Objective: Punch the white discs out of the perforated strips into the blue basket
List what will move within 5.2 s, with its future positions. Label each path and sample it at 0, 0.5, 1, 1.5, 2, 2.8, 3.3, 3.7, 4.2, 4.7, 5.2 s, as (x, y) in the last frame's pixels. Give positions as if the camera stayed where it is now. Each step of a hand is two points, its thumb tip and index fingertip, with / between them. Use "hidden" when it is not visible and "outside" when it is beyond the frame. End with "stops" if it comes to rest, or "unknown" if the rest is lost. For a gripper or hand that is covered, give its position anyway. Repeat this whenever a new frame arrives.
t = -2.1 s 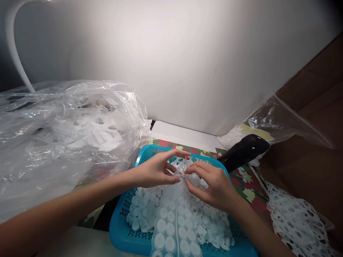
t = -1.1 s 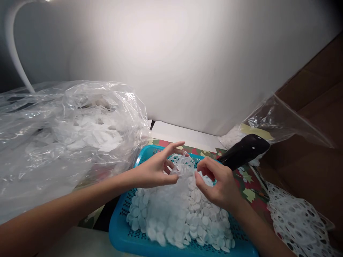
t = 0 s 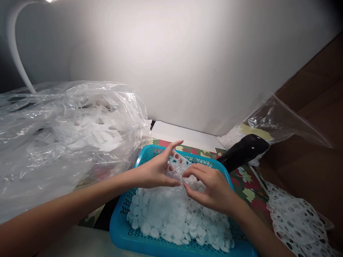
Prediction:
white perforated strip with discs: (171, 196) (172, 195) (172, 197) (173, 194) (173, 192) (179, 181) (179, 185) (179, 186) (179, 184) (180, 183) (182, 186)
left hand: (181, 185)/(184, 141) (179, 184)/(189, 146) (180, 186)/(192, 150) (178, 181)/(189, 147) (178, 178)/(189, 148) (176, 153)/(177, 144) (187, 170)/(185, 168) (183, 169)/(181, 172) (174, 155)/(171, 164) (177, 157)/(169, 166) (180, 170)/(180, 174)
right hand: (188, 184)/(185, 181) (186, 186)/(180, 185) (186, 188)/(181, 189) (198, 172)/(201, 178) (198, 172)/(204, 178) (193, 171)/(193, 174) (191, 174)/(187, 174) (189, 177)/(183, 174) (193, 178)/(182, 171) (191, 175)/(193, 169) (189, 176)/(194, 172)

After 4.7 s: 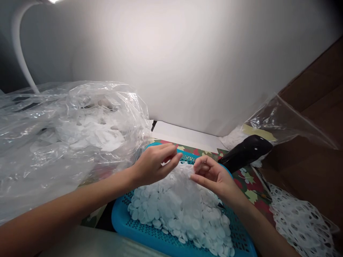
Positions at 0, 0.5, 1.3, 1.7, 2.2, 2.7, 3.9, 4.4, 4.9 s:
white perforated strip with discs: (182, 184) (185, 187) (187, 185) (188, 185) (188, 187) (191, 187) (192, 177) (193, 172) (194, 175)
left hand: (179, 157)/(171, 166) (182, 171)/(182, 175) (182, 171)/(174, 175) (185, 170)/(183, 173) (185, 168)/(183, 170) (186, 174)/(186, 172) (183, 165)/(182, 164) (187, 174)/(185, 170) (184, 176)/(181, 179)
right hand: (193, 176)/(195, 169) (192, 177)/(197, 173) (194, 173)/(197, 168) (194, 176)/(198, 169) (190, 182)/(192, 181) (190, 176)/(189, 182) (199, 163)/(191, 160) (193, 173)/(191, 160) (191, 177)/(185, 165)

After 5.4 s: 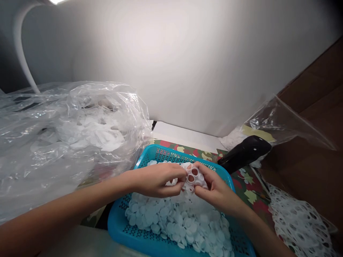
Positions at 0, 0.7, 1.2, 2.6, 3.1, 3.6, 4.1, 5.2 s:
white perforated strip with discs: (191, 181) (192, 187) (193, 184) (190, 188) (195, 178) stops
left hand: (179, 187)/(179, 190) (177, 189)/(176, 194) (186, 191)/(184, 187) (181, 175)/(180, 177) (184, 180)/(174, 183) (187, 183)/(183, 186) (182, 182)/(181, 189) (186, 187)/(182, 189)
right hand: (195, 187)/(191, 182) (192, 196)/(190, 187) (189, 187)/(189, 184) (188, 193)/(186, 197) (193, 179)/(188, 171) (191, 180)/(188, 169) (190, 182)/(190, 175) (197, 183)/(199, 168)

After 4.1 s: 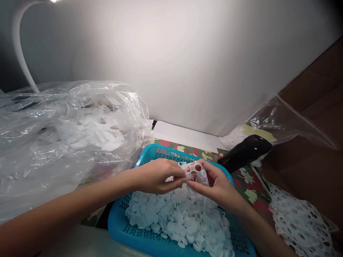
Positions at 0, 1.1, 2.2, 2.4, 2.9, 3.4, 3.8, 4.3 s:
right hand: (190, 182)/(190, 175) (197, 182)/(199, 167) (195, 180)/(200, 170) (194, 182)/(199, 170) (191, 181)/(198, 170) (190, 183)/(196, 171) (191, 184)/(199, 174) (199, 186)/(207, 176)

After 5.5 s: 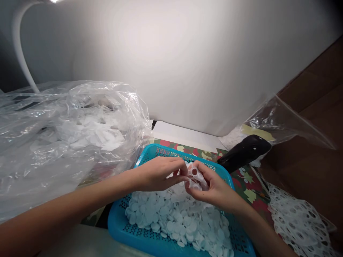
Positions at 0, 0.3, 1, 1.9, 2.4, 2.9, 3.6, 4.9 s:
left hand: (185, 181)/(185, 179) (186, 179)/(185, 178) (184, 178)/(185, 178) (177, 183)/(176, 185) (184, 179)/(180, 177) (183, 178)/(182, 183) (178, 180)/(176, 184) (176, 179)/(181, 179)
right hand: (188, 186)/(192, 182) (188, 188)/(191, 183) (187, 184)/(194, 178) (193, 171)/(193, 162) (191, 177)/(190, 157) (190, 179)/(188, 161) (193, 180)/(189, 159) (190, 184)/(184, 169)

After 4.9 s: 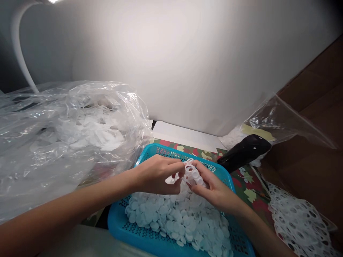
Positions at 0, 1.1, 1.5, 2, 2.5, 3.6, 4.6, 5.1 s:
white perforated strip with discs: (193, 177) (196, 177) (196, 177) (198, 177) (198, 177) (196, 172) (194, 169) (195, 168)
left hand: (176, 179)/(181, 179) (182, 180)/(181, 191) (182, 179)/(181, 181) (185, 172)/(179, 168) (181, 170)/(169, 162) (186, 174)/(188, 174) (184, 169)/(185, 172) (186, 175)/(185, 178)
right hand: (190, 184)/(184, 169) (191, 175)/(189, 181) (191, 171)/(188, 177) (194, 167)/(188, 172) (196, 165)/(190, 169) (198, 162)/(189, 155) (195, 168)/(192, 156) (194, 170)/(191, 157)

